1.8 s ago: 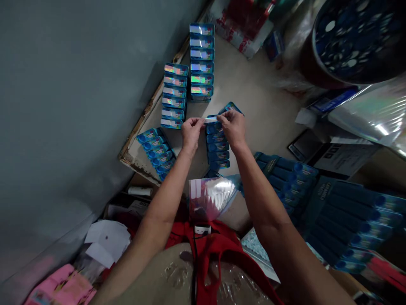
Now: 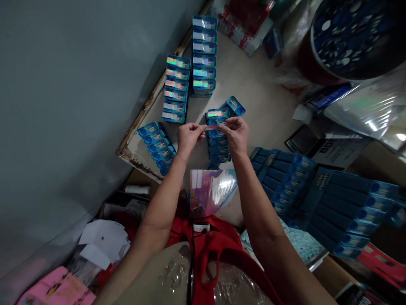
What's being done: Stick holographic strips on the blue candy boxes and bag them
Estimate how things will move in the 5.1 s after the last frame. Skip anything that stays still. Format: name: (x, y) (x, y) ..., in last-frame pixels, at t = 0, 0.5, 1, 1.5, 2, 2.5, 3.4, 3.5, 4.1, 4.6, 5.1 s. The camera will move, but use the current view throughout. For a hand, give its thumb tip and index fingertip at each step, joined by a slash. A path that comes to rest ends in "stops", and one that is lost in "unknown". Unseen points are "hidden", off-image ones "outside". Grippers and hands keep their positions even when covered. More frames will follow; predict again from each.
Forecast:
holographic strip: (211, 128) (213, 123) (216, 122) stops
holographic strip: hidden hidden hidden hidden hidden (215, 160) (211, 133) (214, 132) (217, 132) stops
holographic strip: hidden hidden hidden hidden hidden hidden hidden hidden (220, 150) (216, 150) (215, 141)
right hand: (218, 124)/(227, 122) (218, 115)/(227, 115) (222, 118)/(230, 114) (217, 168)/(213, 165) (209, 187)/(201, 178) (226, 162)/(226, 166) (220, 130)/(219, 133) unknown

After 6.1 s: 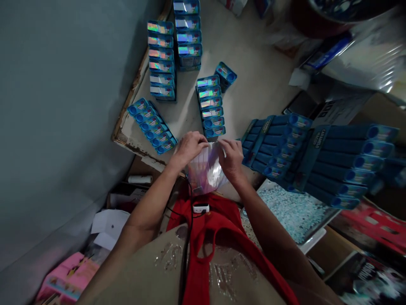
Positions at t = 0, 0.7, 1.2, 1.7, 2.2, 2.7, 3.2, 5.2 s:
holographic strip: hidden hidden (211, 165) (207, 135) (209, 128) (208, 125) hidden (212, 123)
left hand: (209, 145)/(209, 146) (200, 149)/(202, 150) (198, 147)/(201, 148) (196, 124)/(202, 137) (204, 129)/(199, 126) (205, 125)/(196, 124) (203, 121)/(197, 124) unknown
right hand: (219, 146)/(216, 142) (211, 162)/(210, 157) (211, 166)/(213, 167) (212, 134)/(214, 138) (215, 124)/(216, 127) (214, 121)/(216, 124) unknown

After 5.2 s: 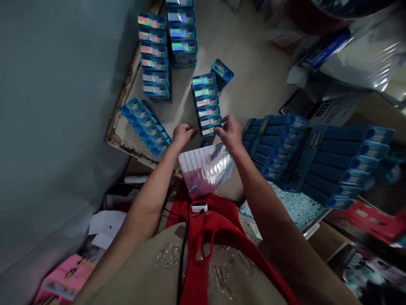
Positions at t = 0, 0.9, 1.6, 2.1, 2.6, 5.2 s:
holographic strip: hidden hidden (202, 155) (166, 149) (145, 135) (129, 109)
right hand: (216, 128)/(221, 124) (209, 160)/(202, 152) (205, 161)/(211, 162) (167, 148)/(182, 148) (145, 130)/(155, 133) (138, 115)/(143, 108)

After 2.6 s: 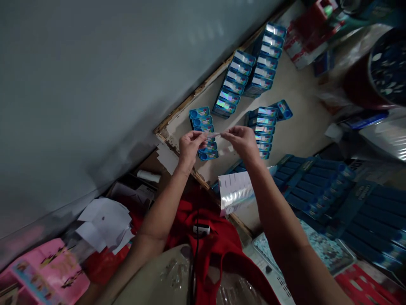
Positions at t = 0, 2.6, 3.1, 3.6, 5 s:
holographic strip: (214, 135) (198, 111) stops
left hand: (209, 131)/(204, 135) (194, 120)/(190, 126) (208, 131)/(208, 133) (257, 168)/(259, 168) (250, 164)/(253, 165)
right hand: (216, 130)/(221, 135) (204, 116)/(210, 111) (245, 140)/(242, 137) (277, 170)/(270, 163) (258, 182)/(257, 175)

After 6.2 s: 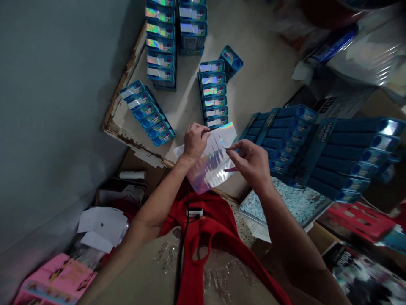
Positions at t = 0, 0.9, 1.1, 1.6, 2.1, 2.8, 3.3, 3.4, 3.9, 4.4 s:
holographic strip: (223, 147) (163, 134) (140, 123) (138, 121) (143, 118) (141, 114) stops
holographic strip: hidden hidden (166, 131) (166, 131) (161, 133) (152, 135) (149, 130) (149, 130) (147, 125) (147, 121)
left hand: (208, 133)/(210, 132) (158, 131)/(156, 136) (134, 123)/(131, 128) (132, 120)/(128, 125) (140, 116)/(143, 119) (139, 136)/(140, 142) (139, 132)/(137, 136) (139, 131)/(137, 135) (142, 125)/(146, 131) (144, 127)/(140, 130)
right hand: (226, 150)/(229, 153) (168, 130)/(177, 133) (149, 118)/(154, 120) (146, 114)/(151, 117) (150, 111)/(157, 108) (139, 125)/(152, 119) (156, 126)/(156, 115) (156, 125)/(156, 115) (150, 115)/(156, 106) (185, 120)/(187, 113)

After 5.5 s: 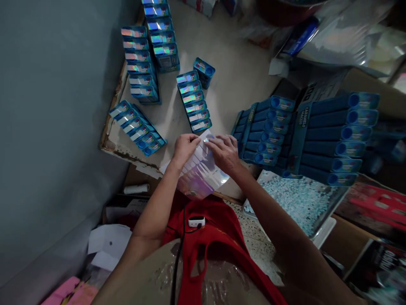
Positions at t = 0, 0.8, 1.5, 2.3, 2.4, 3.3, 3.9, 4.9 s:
holographic strip: hidden hidden hidden (195, 152) (194, 149) (197, 146) (191, 140) (146, 148)
left hand: (200, 139)/(202, 142) (198, 141)/(202, 142) (199, 142)/(203, 143) (181, 136)/(195, 146) (183, 141)/(194, 146) (198, 147)/(196, 145) (187, 138)/(187, 141) (137, 150)/(140, 153)
right hand: (212, 149)/(204, 145) (209, 149)/(207, 148) (207, 149)/(208, 150) (199, 148)/(201, 148) (196, 151)/(197, 148) (200, 154)/(195, 142) (195, 150)/(195, 141) (150, 143)/(157, 143)

